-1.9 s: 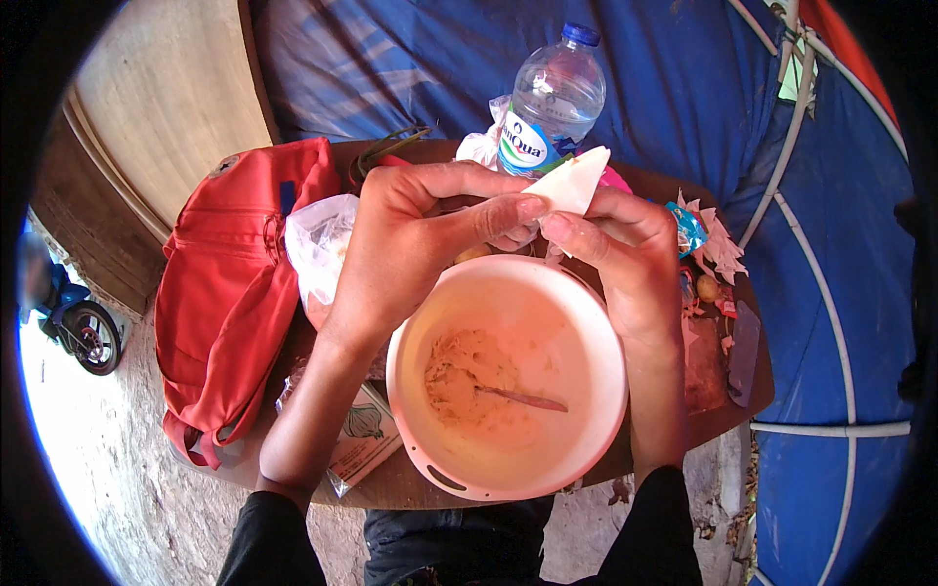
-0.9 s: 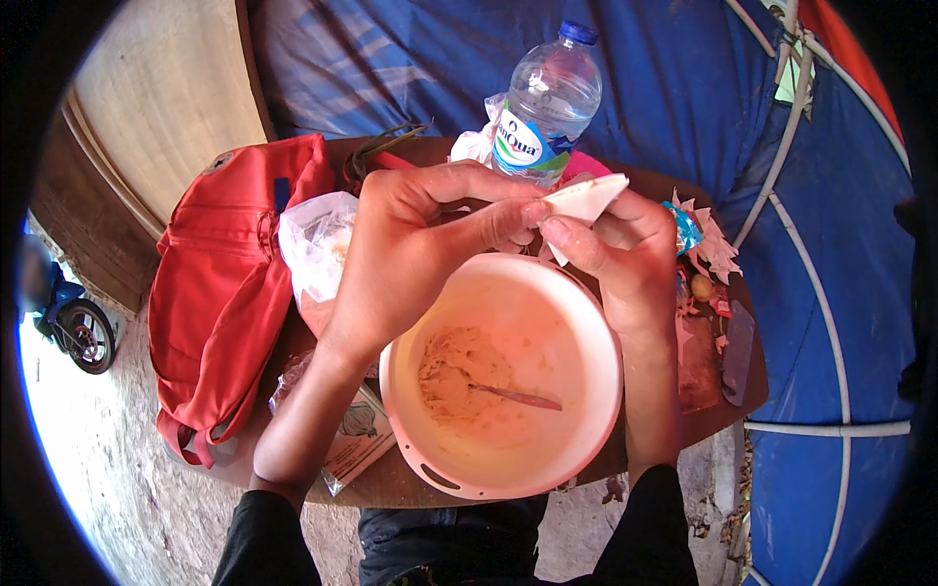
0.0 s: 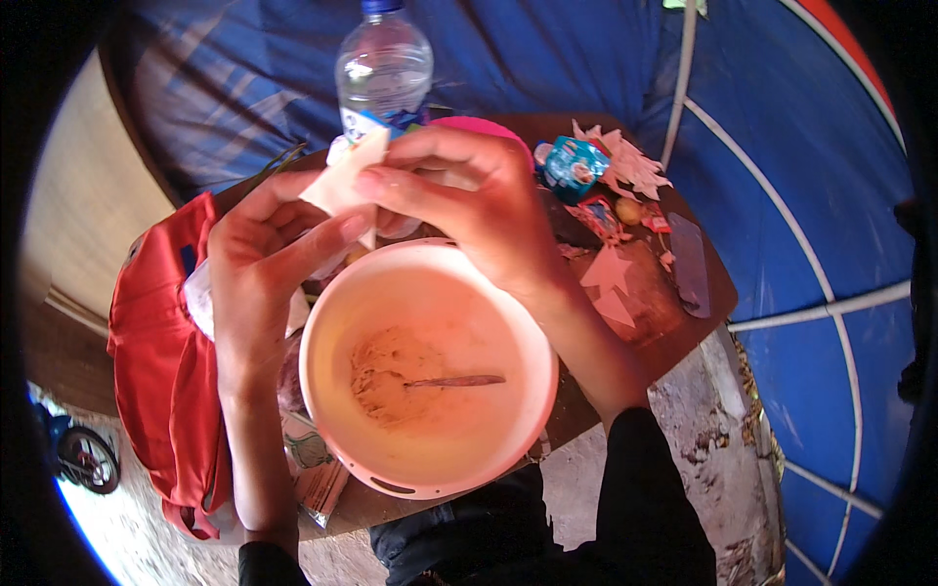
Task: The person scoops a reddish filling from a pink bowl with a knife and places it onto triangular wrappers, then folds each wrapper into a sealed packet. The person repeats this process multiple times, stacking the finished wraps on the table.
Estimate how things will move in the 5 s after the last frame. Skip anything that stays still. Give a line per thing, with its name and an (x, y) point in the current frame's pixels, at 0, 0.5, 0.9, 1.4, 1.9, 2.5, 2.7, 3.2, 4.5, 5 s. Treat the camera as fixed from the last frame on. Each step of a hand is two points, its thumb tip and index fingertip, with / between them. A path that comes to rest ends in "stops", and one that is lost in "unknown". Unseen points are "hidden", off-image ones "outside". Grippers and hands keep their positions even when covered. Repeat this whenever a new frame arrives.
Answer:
folded white triangular wrapper: (349, 179) (666, 104) (646, 185) hidden hidden hidden hidden hidden hidden hidden
flat triangular wrapper: (605, 270) (605, 270) (605, 270) (605, 268) (615, 235) (328, 256) (331, 258) (363, 267) (327, 237) (270, 177)
knife with white and grey pipe handle: hidden (553, 300) (553, 300) (553, 300) (553, 300) (553, 300) (564, 297) (500, 346) (460, 345) (364, 141)
left hand: (351, 214)/(341, 178) (293, 190)/(317, 177) (278, 219)/(283, 225) (313, 232)/(304, 239) (331, 236)/(343, 213) (363, 211)/(368, 204) (368, 211)/(378, 200) (394, 217)/(407, 219) (336, 206)/(371, 195) (266, 172)/(293, 147)
right hand: (365, 186)/(361, 173) (681, 107)/(669, 98) (650, 180)/(653, 188) (595, 277)/(620, 281) (619, 240)/(625, 236) (546, 274)/(551, 260) (565, 312)/(561, 292) (555, 348)/(552, 323) (504, 326)/(494, 329) (444, 123)/(409, 153)

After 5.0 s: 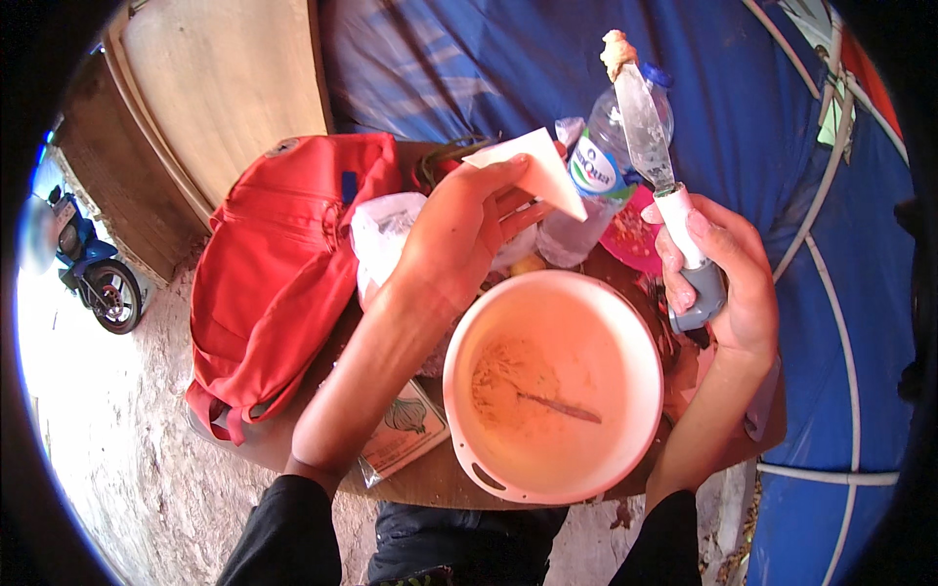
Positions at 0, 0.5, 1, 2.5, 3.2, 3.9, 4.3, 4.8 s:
knife with white and grey pipe handle: (671, 205) (667, 209) (631, 209) (618, 218) (620, 237) (612, 256) (620, 268) (633, 283)
left hand: (519, 158)/(537, 149) (542, 167)/(541, 170) (532, 155)/(563, 141) (543, 183)/(557, 142) (518, 152)/(558, 144) (505, 167)/(545, 170) (503, 171)/(553, 175) (494, 169)/(545, 167)
right hand: (698, 213)/(651, 215) (687, 230)/(647, 232) (635, 253)/(637, 220) (623, 254)/(632, 210) (629, 278)/(636, 227) (630, 296)/(629, 245) (635, 309)/(635, 257) (649, 316)/(646, 265)

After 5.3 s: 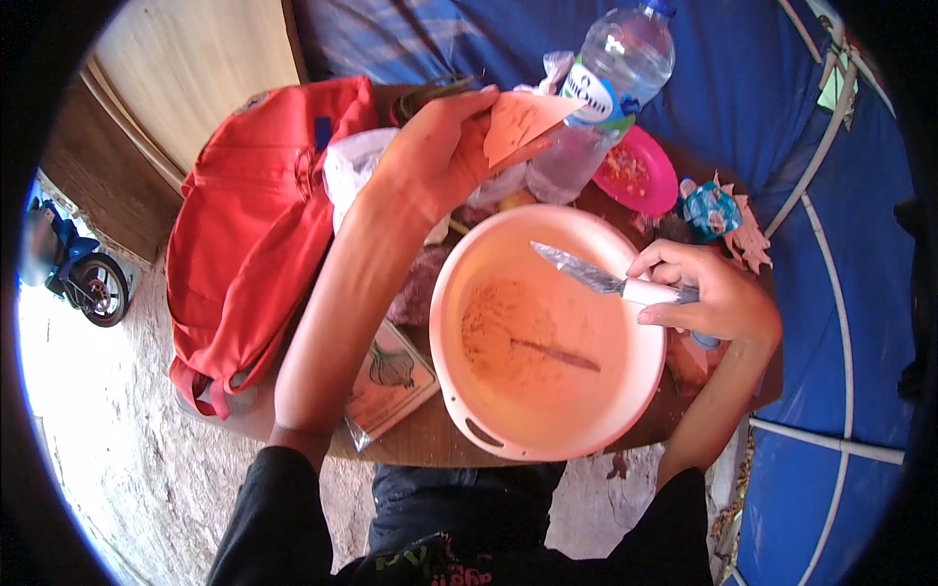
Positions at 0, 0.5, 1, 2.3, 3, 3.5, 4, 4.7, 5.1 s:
flat triangular wrapper: (523, 122) (566, 174) (557, 164) (570, 166) (601, 186) (601, 180) (600, 173) (606, 193) (564, 138)
knife with white and grey pipe handle: (630, 289) (576, 320) (562, 323) (714, 259) (651, 237) (673, 235) (713, 242) (678, 278) (654, 300)
left hand: (491, 91)/(527, 101) (552, 136)/(577, 148) (542, 128)/(568, 139) (549, 125)/(580, 144) (573, 137)/(614, 140) (579, 133)/(619, 137) (573, 125)/(613, 135) (587, 138)/(631, 157) (536, 83)/(588, 110)
right hand: (640, 306)/(631, 284) (595, 330)/(585, 313) (576, 329)/(568, 325) (708, 277)/(717, 241) (633, 248)/(657, 228) (653, 242)/(678, 223) (696, 246)/(713, 231) (702, 275)/(643, 267) (660, 302)/(644, 292)

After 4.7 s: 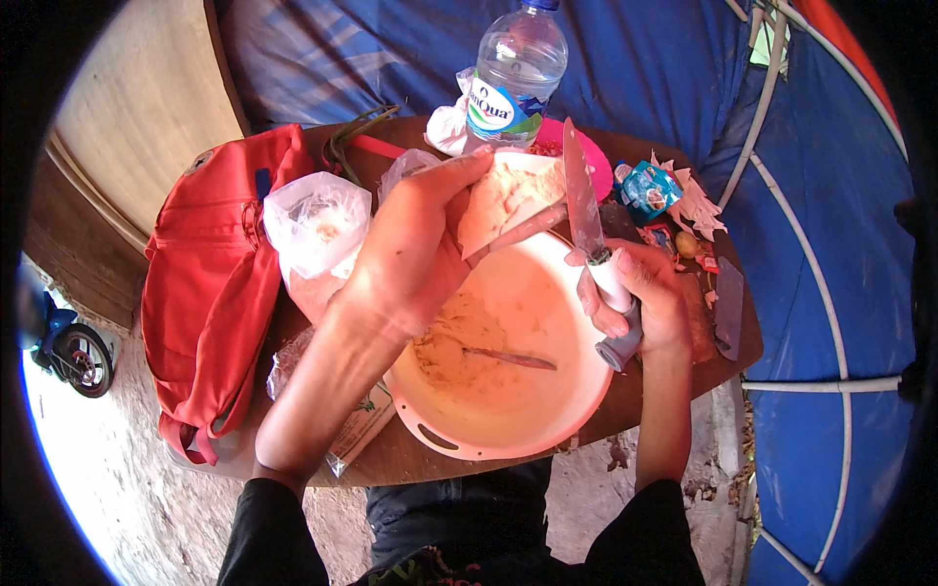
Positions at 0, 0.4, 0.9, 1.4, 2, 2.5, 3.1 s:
flat triangular wrapper: (510, 195) (459, 153) (458, 159) (439, 147) (479, 168) (481, 133) (506, 152)
knife with white and grey pipe handle: (601, 261) (589, 287) (538, 333) (534, 342) stops
left hand: (478, 148)/(531, 155) (423, 108)/(479, 121) (425, 114)/(475, 122) (407, 108)/(449, 115) (443, 121)/(495, 135) (428, 103)/(468, 111) (458, 133)/(475, 144)
right hand: (625, 252)/(568, 257) (596, 288)/(581, 282) (557, 368)/(563, 331) outside (573, 194)/(558, 169) (546, 101)/(528, 103) (543, 114)/(523, 106)

